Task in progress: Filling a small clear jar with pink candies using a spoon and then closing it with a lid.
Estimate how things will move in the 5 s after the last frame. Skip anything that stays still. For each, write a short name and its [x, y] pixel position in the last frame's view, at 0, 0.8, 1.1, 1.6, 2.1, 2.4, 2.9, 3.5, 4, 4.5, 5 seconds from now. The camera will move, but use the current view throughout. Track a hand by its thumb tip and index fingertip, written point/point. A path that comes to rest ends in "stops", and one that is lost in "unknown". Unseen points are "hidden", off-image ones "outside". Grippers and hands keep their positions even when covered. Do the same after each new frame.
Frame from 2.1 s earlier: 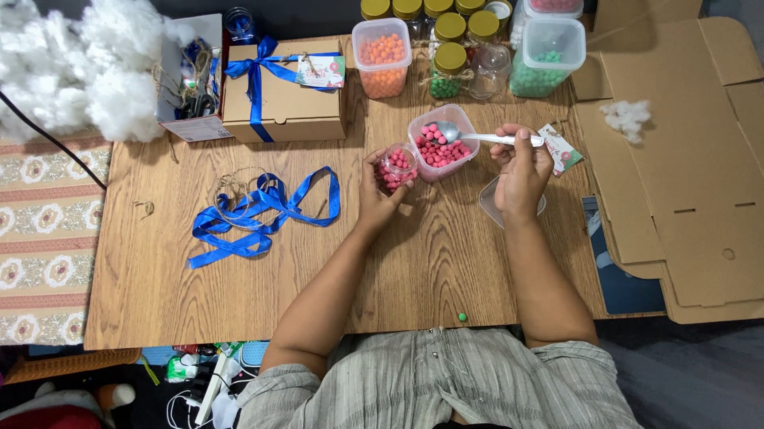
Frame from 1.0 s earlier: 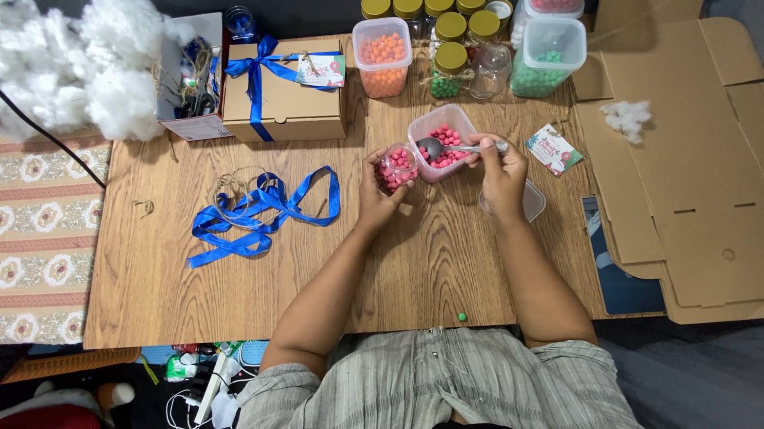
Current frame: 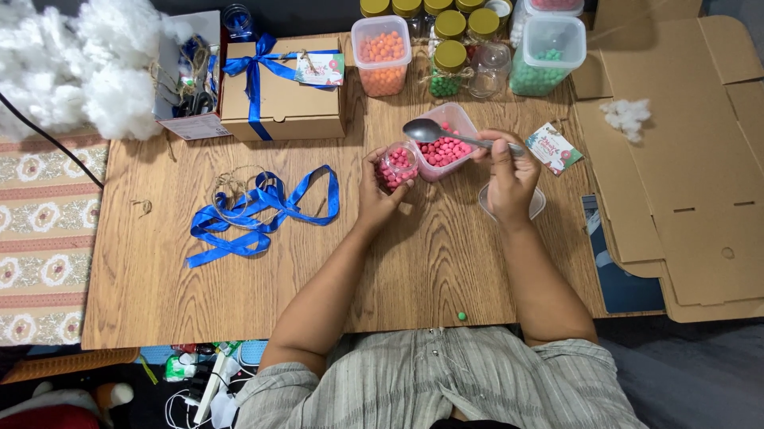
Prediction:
metal spoon: [456, 137] [461, 147] [457, 149] [468, 143] [481, 136] [455, 141] [455, 148] [477, 138] [452, 142] [453, 150] [473, 141]
right hand: [500, 139]/[483, 134] [493, 135]/[479, 134] [474, 144]/[464, 142] [501, 133]/[487, 131] [524, 129]/[509, 126] [496, 141]/[480, 135] [475, 140]/[464, 138] [519, 128]/[505, 124] [492, 143]/[476, 138] [471, 141]/[462, 141] [510, 130]/[498, 128]

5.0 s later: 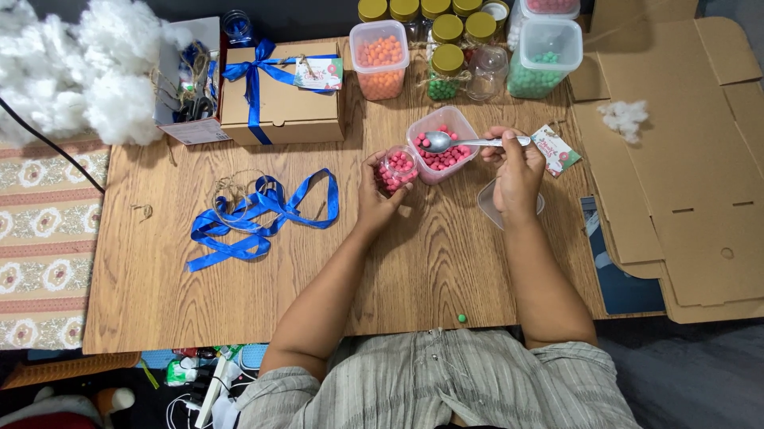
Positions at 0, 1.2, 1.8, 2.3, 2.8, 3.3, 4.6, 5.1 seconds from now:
metal spoon: [472, 143] hidden [474, 130] [474, 116] [476, 118] [482, 121] [473, 120] [476, 120]
right hand: [508, 132]/[496, 130] [434, 129]/[433, 123] [494, 104]/[481, 106] [492, 81]/[477, 84] [501, 81]/[485, 84] [513, 82]/[497, 84] [493, 90]/[478, 95] [504, 86]/[489, 91]

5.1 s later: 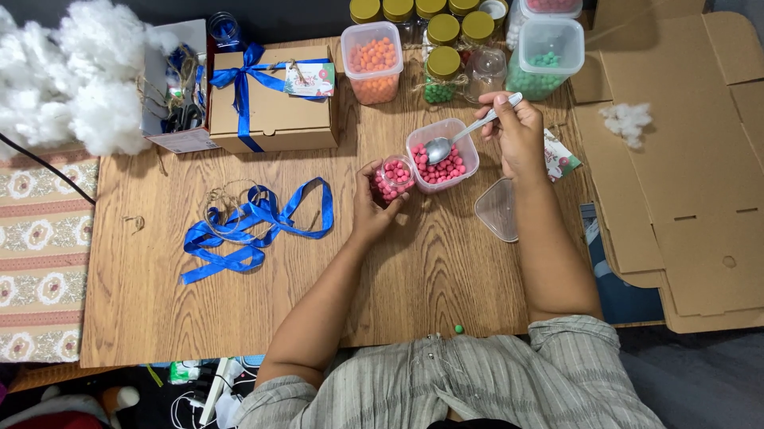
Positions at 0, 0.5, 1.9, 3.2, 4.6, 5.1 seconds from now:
metal spoon: [470, 129] [467, 130] [465, 140] [454, 135] [471, 134] [458, 132]
right hand: [499, 95]/[483, 99] [497, 96]/[481, 99] [475, 110]/[464, 114] [483, 112]/[465, 113] [499, 97]/[483, 100] [495, 103]/[476, 105]

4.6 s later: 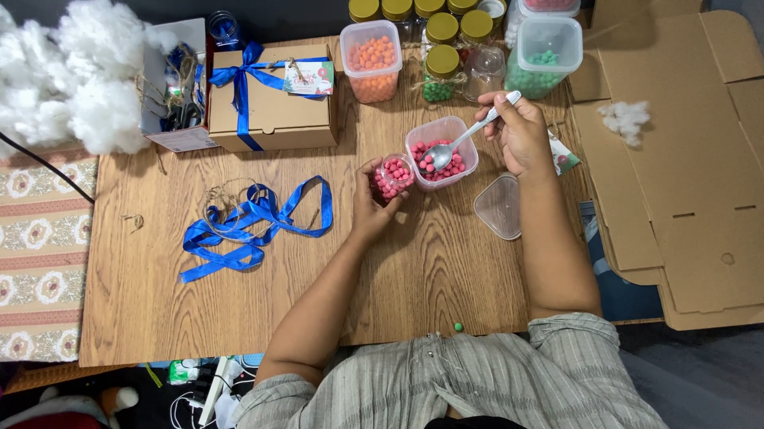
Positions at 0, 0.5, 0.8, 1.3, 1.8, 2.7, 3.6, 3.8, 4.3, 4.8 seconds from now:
right hand: [498, 94]/[482, 97] [493, 99]/[475, 102] [504, 98]/[484, 100] [483, 103]/[467, 107] [503, 92]/[487, 96] [506, 98]/[486, 99] [483, 102]/[469, 104] [478, 106]/[463, 110] [500, 94]/[483, 98] [519, 87]/[500, 90]

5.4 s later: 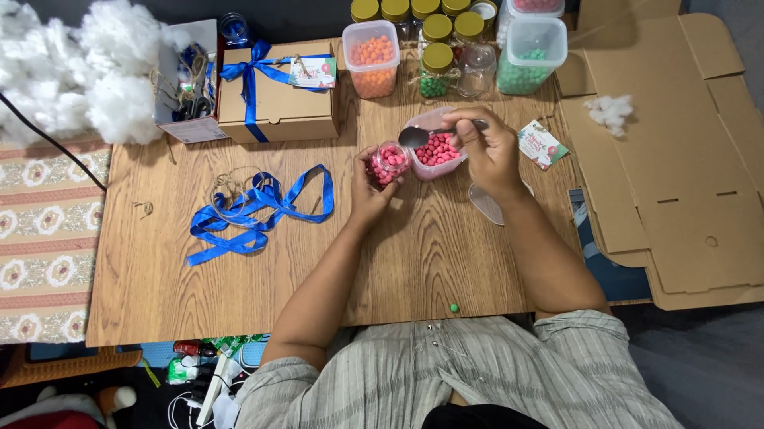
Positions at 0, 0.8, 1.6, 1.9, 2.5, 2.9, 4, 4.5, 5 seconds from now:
metal spoon: [441, 131] [464, 137] [476, 140] [474, 137] [464, 135] [454, 145] [453, 142] [467, 133] [454, 146]
right hand: [460, 121]/[446, 120] [482, 127]/[468, 131] [515, 126]/[499, 128] [515, 128]/[496, 130] [493, 141]/[479, 138] [475, 138]/[463, 140] [486, 140]/[471, 142] [494, 138]/[482, 135] [476, 139]/[465, 141]

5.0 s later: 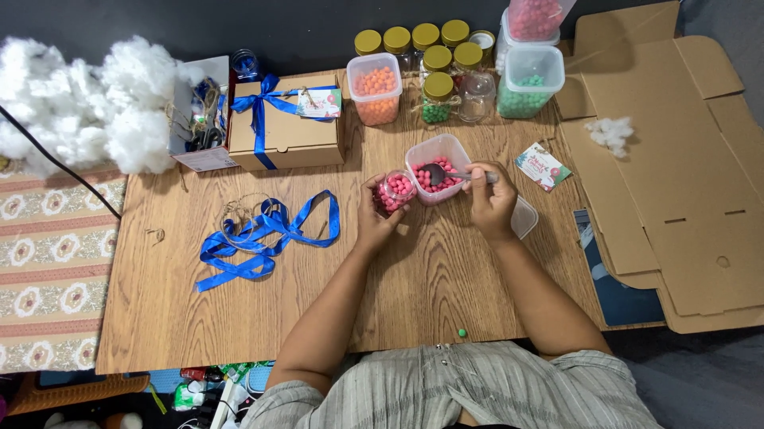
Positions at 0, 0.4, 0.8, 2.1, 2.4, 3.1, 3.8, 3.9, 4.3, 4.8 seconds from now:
metal spoon: [457, 175] [469, 170] [471, 166] [465, 172] [471, 167] [436, 182] [422, 204] [421, 202] [423, 196] [465, 171]
right hand: [479, 168]/[468, 170] [504, 157]/[491, 158] [510, 158]/[495, 159] [492, 160]/[480, 161] [503, 157]/[490, 158] [461, 189]/[452, 185] [436, 223]/[431, 216] [435, 219]/[429, 214] [442, 213]/[435, 209] [477, 171]/[468, 166]

